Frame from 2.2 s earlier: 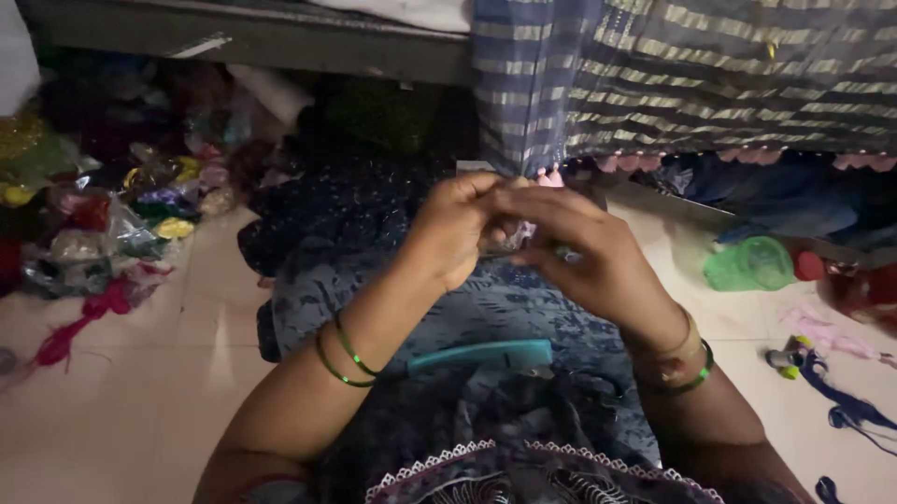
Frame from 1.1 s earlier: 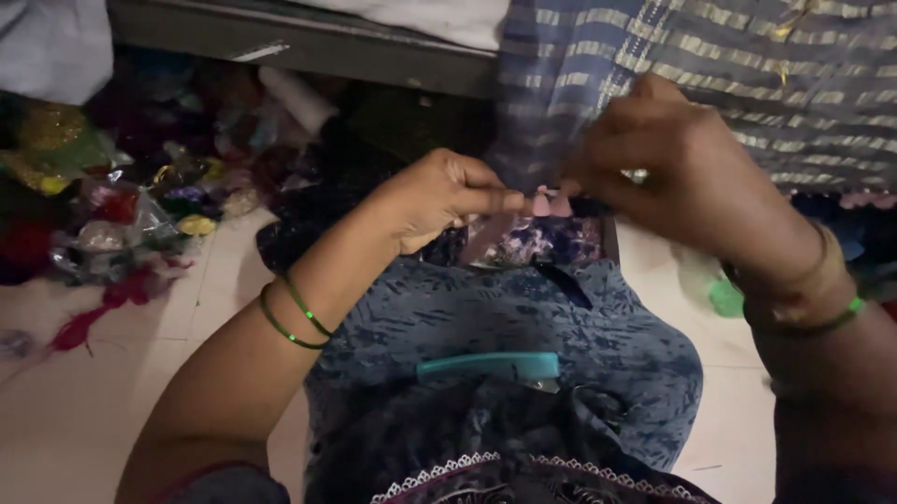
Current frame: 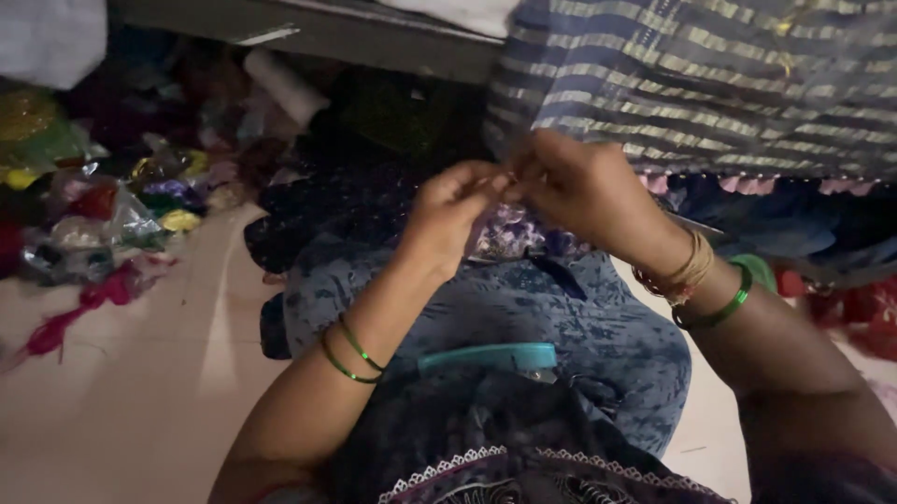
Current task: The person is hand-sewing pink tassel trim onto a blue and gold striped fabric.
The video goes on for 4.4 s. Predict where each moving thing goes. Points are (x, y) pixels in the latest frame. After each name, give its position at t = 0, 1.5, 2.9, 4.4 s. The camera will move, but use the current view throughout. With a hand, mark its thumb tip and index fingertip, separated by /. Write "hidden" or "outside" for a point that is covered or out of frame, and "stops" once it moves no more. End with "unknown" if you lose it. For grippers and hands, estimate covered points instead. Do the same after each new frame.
pink thread skein: (481, 228) hidden (496, 229) (507, 239)
left hand: (500, 183)/(507, 180) (467, 182)/(467, 180) (499, 197)/(491, 187) (490, 199)/(488, 198)
right hand: (516, 190)/(519, 173) (466, 158)/(472, 142) (525, 187)/(520, 190) (520, 220)/(507, 185)

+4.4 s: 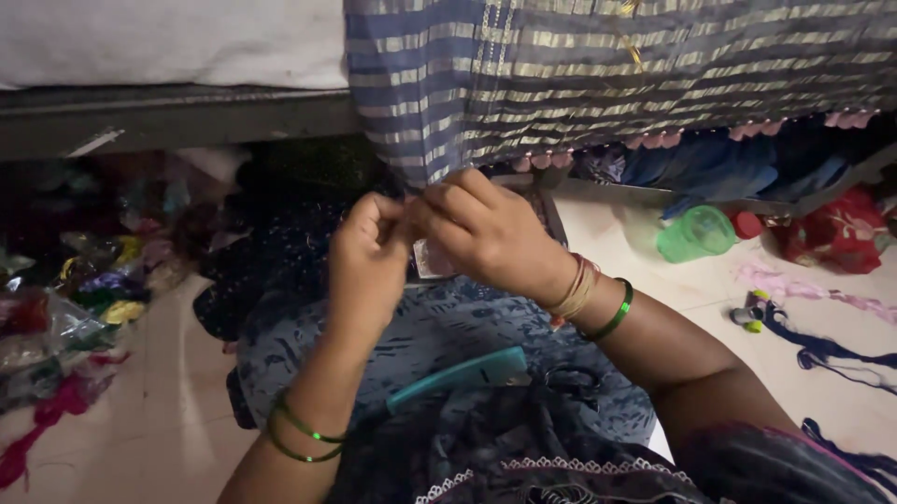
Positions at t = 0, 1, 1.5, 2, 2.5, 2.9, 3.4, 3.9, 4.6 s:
pink thread skein: (437, 256) (429, 258) (441, 257) (427, 245) (435, 245) (442, 246) (426, 239) (426, 282) (433, 269)
blue and gold striped fabric with pink tassels: (547, 77) (551, 107) (547, 100) (553, 97) (522, 89) (571, 80) (539, 86) (523, 99) (530, 101)
left hand: (416, 218)/(414, 218) (451, 246)/(441, 236) (414, 221)/(419, 203) (416, 212)/(406, 215) (425, 220)/(432, 207) (433, 211)/(439, 189) (419, 214)/(426, 216) (439, 235)/(432, 228) (419, 221)/(409, 221)
right hand: (443, 235)/(416, 207) (457, 224)/(454, 218) (469, 217)/(467, 201) (484, 217)/(457, 213) (465, 221)/(461, 209) (449, 178)/(447, 173) (472, 200)/(470, 184) (515, 192)/(522, 190) (483, 217)/(486, 208)

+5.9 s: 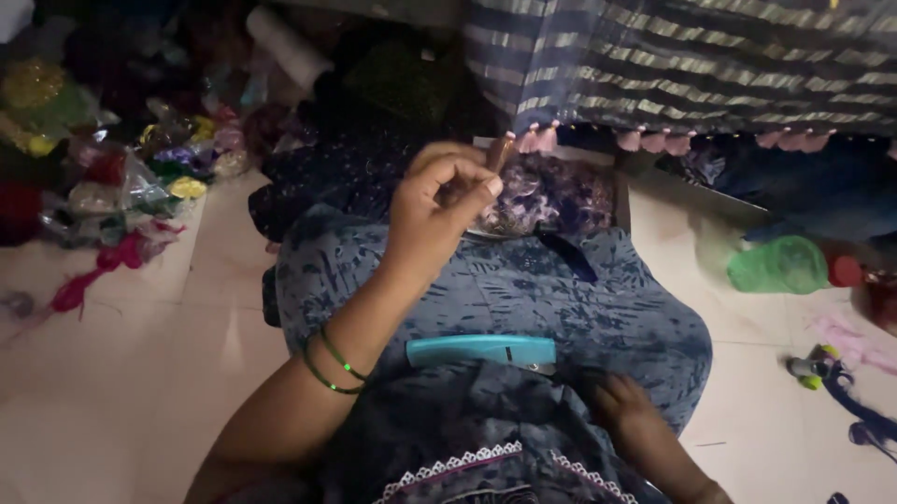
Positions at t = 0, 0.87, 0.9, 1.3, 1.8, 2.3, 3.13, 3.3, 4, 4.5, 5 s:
metal scissors with black handles: (549, 370) (618, 278) (614, 273) (595, 231) (641, 245) (658, 210) (596, 190) (611, 209) (612, 378) stops
pink thread skein: hidden hidden hidden hidden (469, 172) (478, 171) (489, 152) (482, 168) (625, 303) (595, 193) (623, 218)
blue and gold striped fabric with pink tassels: (673, 64) (672, 61) (671, 60) (659, 47) (670, 45) (686, 34) stops
left hand: (495, 187)/(490, 184) (465, 155)/(458, 158) (465, 156)/(457, 158) (456, 157)/(446, 163) (491, 114)/(497, 102) (498, 123)/(504, 137) (493, 146)/(491, 144) (487, 158)/(486, 151) (660, 269)/(672, 277) (566, 171)/(555, 155) (602, 224)/(616, 212)
right hand: (602, 416)/(594, 388) (679, 358)/(653, 345) (680, 349)/(651, 337) (636, 304)/(634, 292) (668, 308)/(663, 287) (667, 288)/(688, 237) (616, 243)/(628, 213) (642, 272)/(660, 244) (589, 336)/(593, 293) (672, 212)/(663, 210) (608, 223)/(622, 214)

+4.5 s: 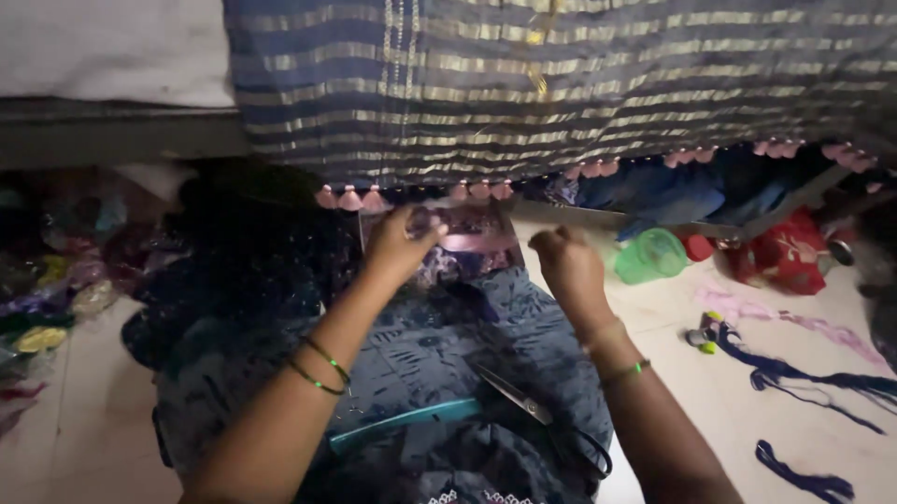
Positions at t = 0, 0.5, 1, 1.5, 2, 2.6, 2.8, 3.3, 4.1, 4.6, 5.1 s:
pink thread skein: (469, 242) (491, 262) (545, 304) (333, 359) (603, 319) (587, 380) stops
navy thread skein: (472, 300) (472, 300) (472, 300) (472, 300) (472, 300) (472, 300) (456, 298) (443, 346) (464, 284) (469, 291) (510, 288)
blue and gold striped fabric with pink tassels: (484, 90) (484, 90) (484, 90) (460, 143) (450, 159) (455, 147) stops
left hand: (443, 228)/(432, 215) (485, 268)/(495, 254) (357, 234)/(348, 186) (340, 219)/(337, 202) (346, 198)/(357, 198) (380, 234)/(365, 207) (422, 304)/(423, 297) (433, 312)/(445, 320) (468, 305)/(474, 286) (472, 338)/(468, 271) (373, 257)/(367, 237)
right hand: (541, 243)/(535, 242) (481, 269)/(490, 258) (555, 242)/(560, 240) (349, 338)/(344, 322) (638, 298)/(638, 291) (499, 316)/(503, 311) (479, 319)/(482, 309) (466, 373)/(463, 366) (461, 294)/(460, 282) (493, 301)/(487, 291) (538, 249)/(534, 250)

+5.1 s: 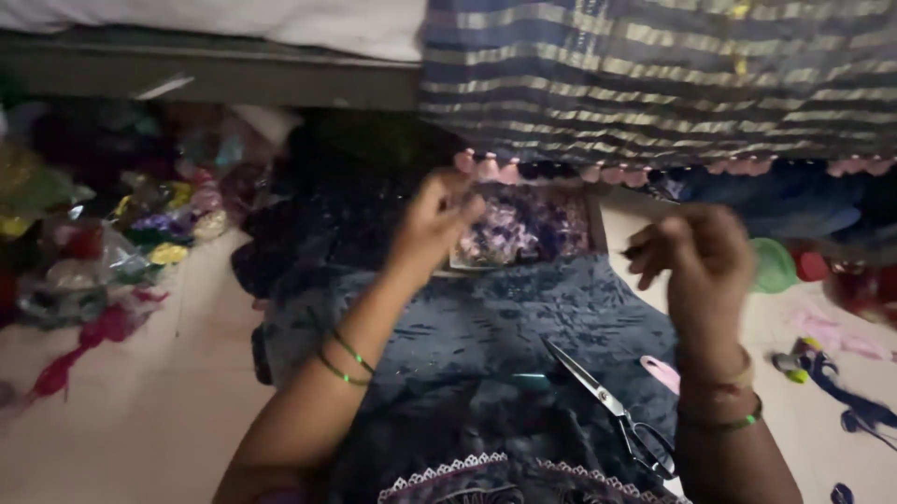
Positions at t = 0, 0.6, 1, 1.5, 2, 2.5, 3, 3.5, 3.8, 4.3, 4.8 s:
metal scissors with black handles: (611, 403) (611, 403) (611, 403) (611, 403) (617, 385) (641, 428) (610, 273) (612, 261) (608, 268) (621, 370) (612, 394)
navy thread skein: (638, 255) (695, 292) (726, 312) (759, 334) (692, 348) (692, 348) (692, 348) (692, 348) (692, 348) (692, 348) (693, 319)
blue and gold striped fabric with pink tassels: (631, 84) (604, 84) (615, 92) (627, 112) (624, 137) (611, 125) (604, 108) (610, 104) (612, 108) (468, 135) (616, 94)
left hand: (480, 202)/(476, 181) (460, 203)/(450, 205) (463, 202)/(455, 197) (511, 168)/(515, 158) (508, 167)/(504, 147) (475, 147)/(480, 151) (474, 171)/(466, 181) (473, 181)/(459, 191) (470, 186)/(458, 195) (457, 142)/(464, 133) (443, 143)/(433, 142)
right hand: (671, 219)/(664, 220) (488, 199)/(489, 197) (507, 215)/(500, 217) (698, 337)/(689, 329) (636, 429)/(634, 396) (678, 461)/(668, 437) (665, 328)/(662, 303) (650, 319)/(659, 289) (647, 321)/(651, 292) (664, 441)/(649, 422) (653, 326)/(651, 312)

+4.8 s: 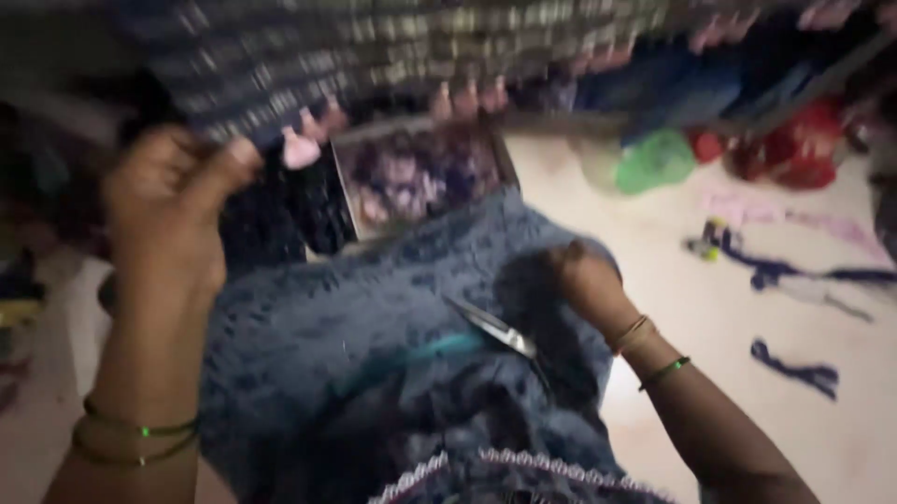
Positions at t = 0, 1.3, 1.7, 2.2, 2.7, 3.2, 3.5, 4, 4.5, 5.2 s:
navy thread skein: (596, 252) (477, 225) (396, 235) (416, 242) (410, 255) (466, 235) (374, 245) hidden hidden hidden
blue and gold striped fabric with pink tassels: (435, 45) outside outside outside outside outside outside (456, 19) (447, 35) (454, 33)
left hand: (241, 149)/(228, 150) (344, 197)/(310, 154) (345, 210)/(351, 189) (400, 265)/(397, 256) (426, 275)/(429, 247) (358, 237)/(331, 189) (285, 169)/(291, 130) (314, 193)/(312, 187) (317, 221)/(311, 221) (308, 206)/(335, 197)
right hand: (559, 271)/(554, 257) (495, 201)/(495, 189) (407, 245)/(407, 230) (452, 217)/(429, 197) (407, 263)/(409, 253) (507, 172)/(498, 162) (378, 224)/(374, 220) (373, 179)/(373, 186) (363, 203)/(367, 193) (339, 218)/(333, 207)

